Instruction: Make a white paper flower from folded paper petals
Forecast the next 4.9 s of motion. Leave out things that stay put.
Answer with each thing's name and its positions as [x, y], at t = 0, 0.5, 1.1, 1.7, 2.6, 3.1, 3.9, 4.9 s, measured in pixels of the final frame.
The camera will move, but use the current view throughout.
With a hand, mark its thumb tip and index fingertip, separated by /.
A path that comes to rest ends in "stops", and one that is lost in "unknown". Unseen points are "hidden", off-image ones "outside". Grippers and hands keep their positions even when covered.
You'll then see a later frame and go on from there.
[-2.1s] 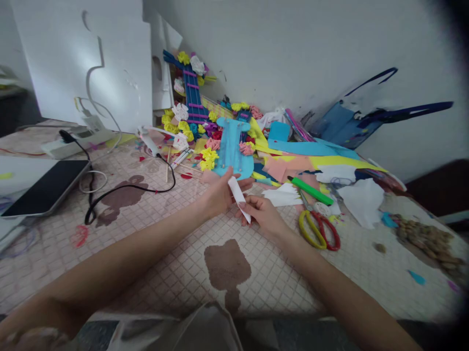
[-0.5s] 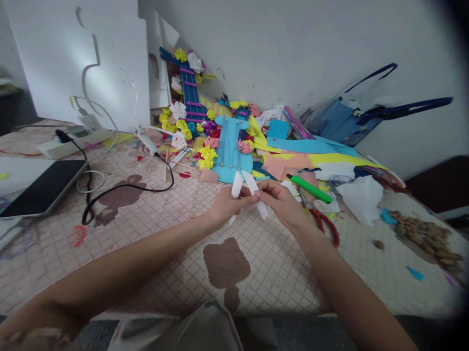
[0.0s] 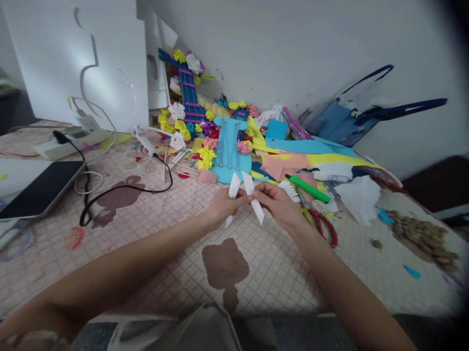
folded white paper petal: hidden hidden hidden hidden [280, 192] [275, 182] [258, 201] [256, 201]
right hand: [255, 191]/[256, 195] [281, 187]/[274, 184] [280, 193]/[279, 195] [280, 189]/[273, 190] [279, 194]/[278, 193] [271, 188]/[275, 193] [254, 193]/[258, 203] [253, 192]/[256, 199]

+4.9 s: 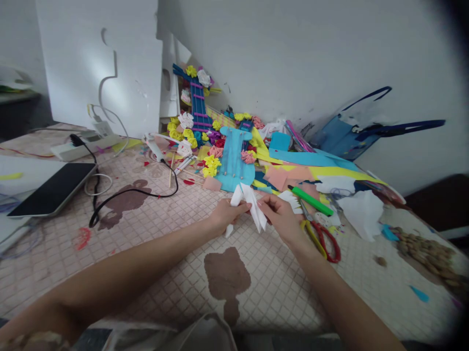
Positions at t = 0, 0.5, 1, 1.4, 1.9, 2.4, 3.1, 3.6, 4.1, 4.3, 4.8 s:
folded white paper petal: [254, 211] [251, 213] [249, 216] [248, 211] [250, 214] [253, 215] [253, 218] [253, 219] [255, 220] stops
left hand: [255, 205]/[248, 210] [255, 206]/[244, 210] [255, 205]/[243, 209] [251, 200]/[241, 203] [250, 198]/[241, 202] [250, 200]/[243, 203] [253, 204]/[244, 209] [255, 206]/[246, 212] [257, 206]/[245, 212] [257, 209]/[247, 213] [259, 211]/[246, 218]
right hand: [257, 202]/[259, 209] [256, 203]/[255, 208] [249, 210]/[242, 193] [251, 210]/[249, 204] [250, 210]/[247, 195] [253, 207]/[248, 194] [255, 204]/[255, 207] stops

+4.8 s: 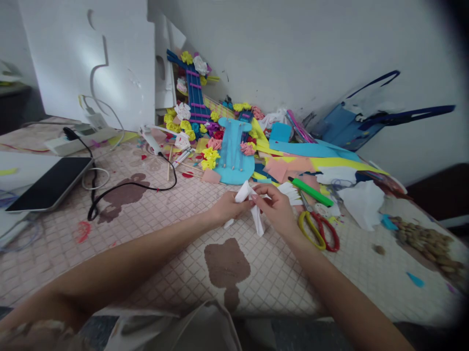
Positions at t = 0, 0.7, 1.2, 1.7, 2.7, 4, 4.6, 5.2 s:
stack of folded white paper petals: [240, 197] [237, 195] [229, 191] [235, 195] [235, 199] [231, 200] [235, 193] [234, 194]
folded white paper petal: [256, 214] [251, 211] [246, 200] [247, 198] hidden hidden hidden hidden
folded white paper petal: hidden hidden hidden hidden hidden [291, 190] [253, 200] [253, 208]
left hand: [258, 202]/[245, 209] [257, 200]/[249, 204] [246, 187]/[239, 192] [247, 186]/[249, 193] [238, 181]/[247, 186] [241, 189]/[245, 194] [256, 194]/[248, 196] [254, 200]/[247, 199]
right hand: [254, 196]/[255, 198] [258, 192]/[256, 186] [247, 202]/[246, 202] [247, 198]/[245, 198] [235, 211]/[242, 214] [286, 189]/[285, 190] [252, 201]/[257, 203] [284, 189]/[280, 188]

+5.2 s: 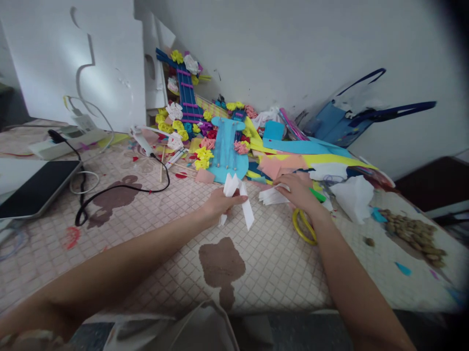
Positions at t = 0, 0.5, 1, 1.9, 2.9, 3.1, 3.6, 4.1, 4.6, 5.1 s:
stack of folded white paper petals: [228, 193] [228, 193] [227, 191] [192, 187] [184, 182] [183, 182] [186, 184] [193, 186] [205, 193] [207, 193]
folded white paper petal: [246, 207] [245, 207] [244, 205] [212, 199] [195, 197] [192, 197] [194, 200] [185, 204] hidden hidden
folded white paper petal: hidden [281, 190] [266, 181] [225, 197] [219, 204] [221, 202] [220, 203] stops
left hand: [248, 199]/[240, 198] [247, 199]/[241, 200] [248, 197]/[238, 198] [212, 193]/[206, 193] unknown
right hand: [278, 187]/[273, 186] [276, 190]/[277, 192] [271, 180]/[276, 182] [222, 191]/[225, 183] [225, 213]/[222, 200] [231, 212]/[227, 199] [230, 211]/[227, 200] [233, 213]/[229, 198] [232, 208]/[230, 200] [235, 204]/[235, 203]

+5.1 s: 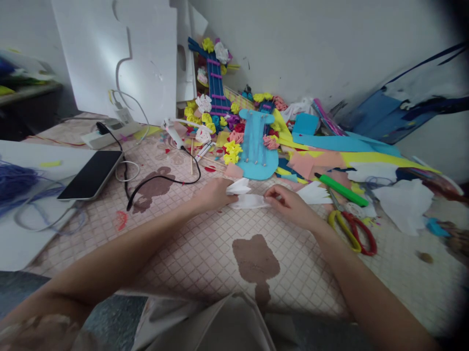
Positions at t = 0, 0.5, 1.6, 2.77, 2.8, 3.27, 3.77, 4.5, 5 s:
stack of folded white paper petals: [237, 187] [237, 188] [237, 191] [233, 186] [232, 182] [220, 181] [225, 185] stops
folded white paper petal: hidden hidden hidden [220, 201] [220, 201] [232, 189] [239, 190] stops
folded white paper petal: [249, 201] [251, 202] [249, 203] [242, 203] [242, 203] [255, 183] [246, 192] stops
left hand: [236, 198]/[233, 194] [236, 198]/[234, 194] [237, 199]/[231, 199] [236, 196]/[231, 195] [237, 193]/[232, 194] [240, 179]/[237, 181] [242, 180]/[237, 184] stops
right hand: [267, 201]/[266, 200] [266, 201]/[266, 201] [264, 208]/[264, 209] [256, 204]/[255, 203] [256, 204]/[256, 202] [252, 183]/[257, 186] [243, 186]/[248, 192] [242, 186]/[243, 194] [239, 188]/[242, 191]

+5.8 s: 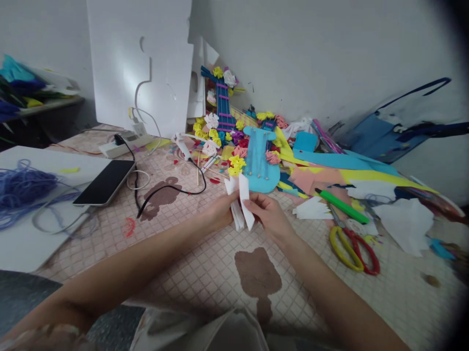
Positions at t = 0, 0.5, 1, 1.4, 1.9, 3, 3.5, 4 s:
stack of folded white paper petals: [235, 205] [241, 206] [240, 204] [238, 206] [244, 210] [250, 217] stops
left hand: [243, 192]/[251, 194] [243, 188]/[260, 195] [249, 197]/[255, 195] [255, 202]/[248, 205] [258, 221]/[256, 225] [240, 221]/[247, 215] [240, 219]/[247, 217] [239, 217]/[243, 218]
right hand: [245, 201]/[248, 205] [240, 206]/[245, 209] [242, 206]/[245, 206] [251, 198]/[247, 192] [251, 203]/[251, 193] [256, 221]/[253, 219] [253, 220]/[246, 217] [250, 220]/[248, 216]

